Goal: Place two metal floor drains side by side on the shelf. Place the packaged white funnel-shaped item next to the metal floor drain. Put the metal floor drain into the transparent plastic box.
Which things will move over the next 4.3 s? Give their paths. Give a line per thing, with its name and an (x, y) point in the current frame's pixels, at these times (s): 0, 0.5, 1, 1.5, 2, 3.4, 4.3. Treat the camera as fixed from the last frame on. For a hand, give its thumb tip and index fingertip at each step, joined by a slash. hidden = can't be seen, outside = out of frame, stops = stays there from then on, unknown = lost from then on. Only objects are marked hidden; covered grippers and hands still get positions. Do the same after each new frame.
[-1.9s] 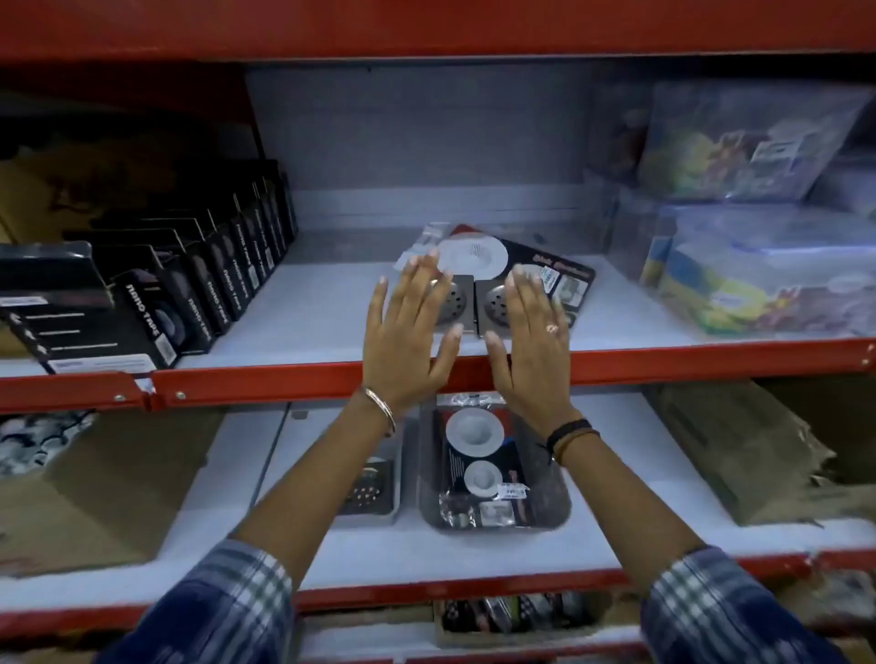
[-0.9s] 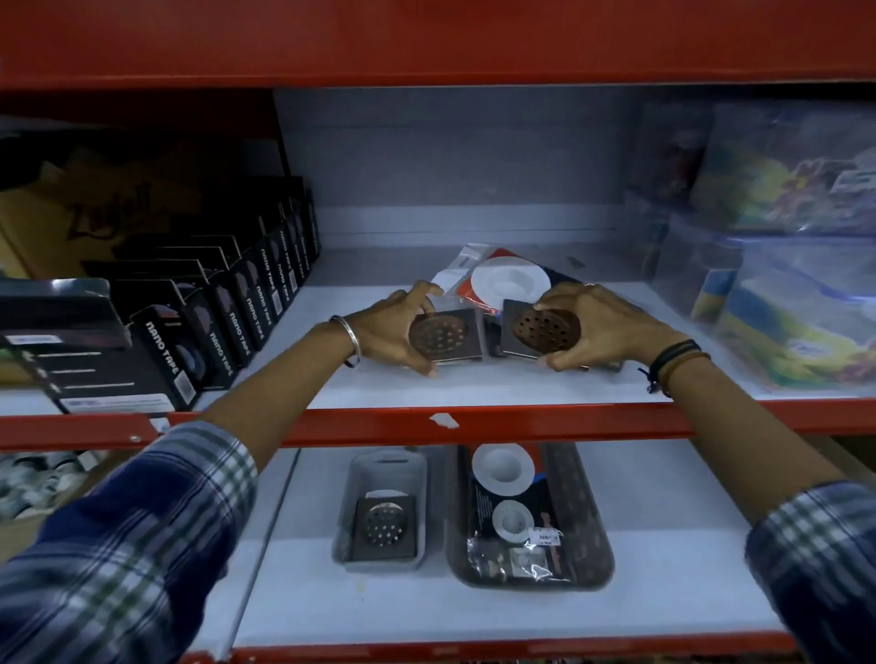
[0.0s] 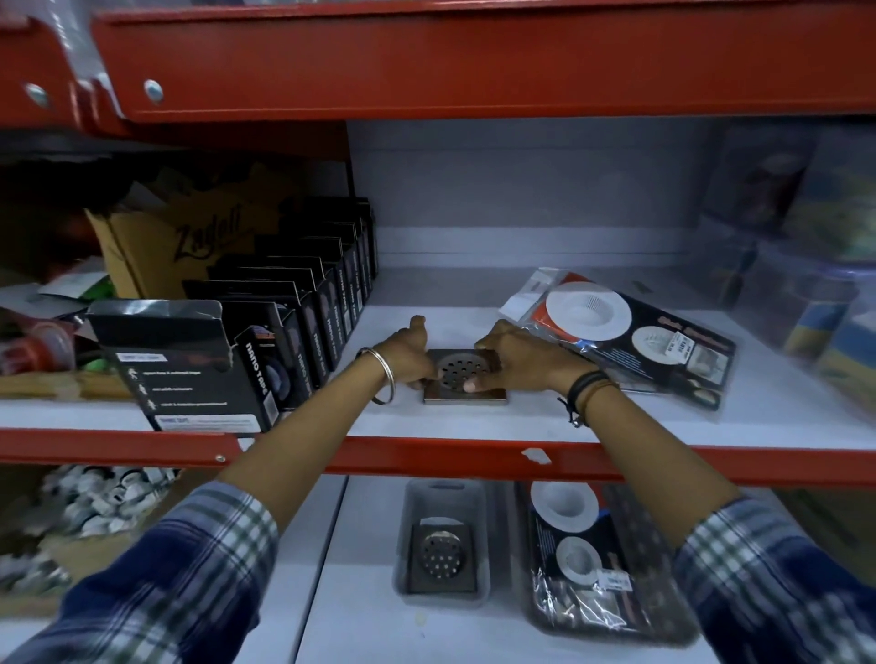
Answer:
square metal floor drain: (464, 374) (459, 373) (459, 373) (459, 373) (459, 373) (475, 401) (439, 547)
packaged white sink strainers: (624, 333) (618, 328) (624, 318) (616, 339) (631, 366) (627, 358) (627, 358)
left hand: (442, 373)/(420, 315) (542, 337)/(531, 320) (592, 325)/(559, 293) (586, 346)/(582, 354) (610, 363)/(568, 376) (404, 389)/(388, 336) (403, 393)/(380, 341)
right hand: (463, 387)/(474, 366) (597, 310)/(609, 290) (668, 308)/(692, 320) (649, 346)/(660, 353) (668, 386)/(693, 387) (477, 452)/(464, 358) (438, 581)/(439, 525)

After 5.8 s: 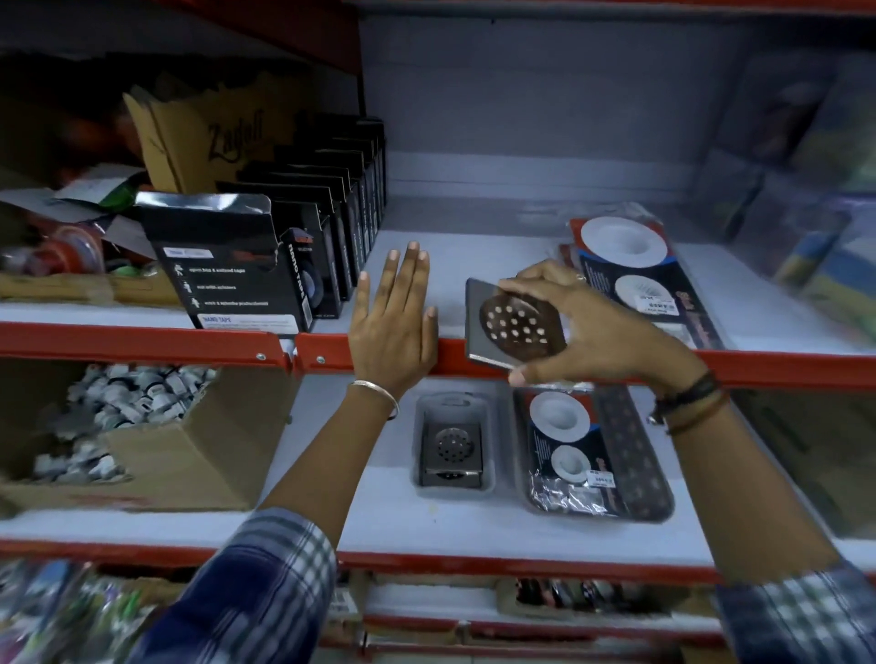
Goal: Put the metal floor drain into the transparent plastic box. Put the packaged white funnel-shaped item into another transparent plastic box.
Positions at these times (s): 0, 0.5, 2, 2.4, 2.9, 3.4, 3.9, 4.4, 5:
square metal floor drain: (515, 326) (457, 437) hidden hidden (456, 457) stops
packaged white sink strainers: (637, 277) (637, 277) (644, 278) (684, 285) (646, 524) (603, 473) (644, 475) (644, 475) hidden
packaged white sink strainers: hidden hidden hidden hidden (636, 294) (636, 294) (636, 294) (655, 275) (665, 542)
left hand: (427, 301)/(416, 251) (426, 300)/(408, 248) (610, 297)/(576, 292) (627, 320)/(602, 304) (606, 591)/(589, 565) (573, 494)/(555, 472) (645, 325)/(636, 301) (609, 305)/(594, 280) (639, 598)/(605, 567)
right hand: (506, 382)/(492, 287) (455, 476)/(451, 416) (699, 301)/(706, 304) (758, 296)/(767, 306) (716, 580)/(724, 585) (652, 500)/(656, 485) (736, 307)/(734, 293) (721, 269)/(730, 276) (750, 573)/(755, 563)

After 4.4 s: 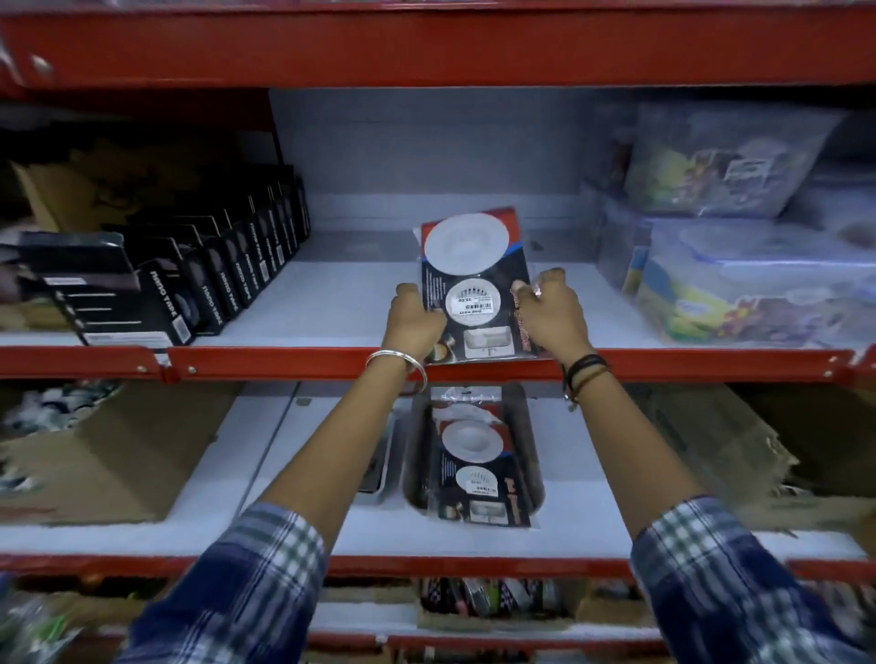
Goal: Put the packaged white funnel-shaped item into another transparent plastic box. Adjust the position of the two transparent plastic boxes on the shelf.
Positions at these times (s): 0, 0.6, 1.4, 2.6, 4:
packaged white sink strainers: (474, 288) (462, 514) (476, 459) (482, 462) (468, 444)
small clear plastic box: (375, 461) (375, 461) (375, 461) (359, 460) (354, 449)
left hand: (434, 314)/(424, 294) (426, 562)/(399, 536) (431, 477)/(425, 466) (336, 495)/(356, 438) (433, 469)/(435, 443)
right hand: (520, 280)/(537, 286) (518, 534)/(532, 528) (496, 454)/(502, 442) (365, 492)/(369, 448) (482, 460)/(509, 441)

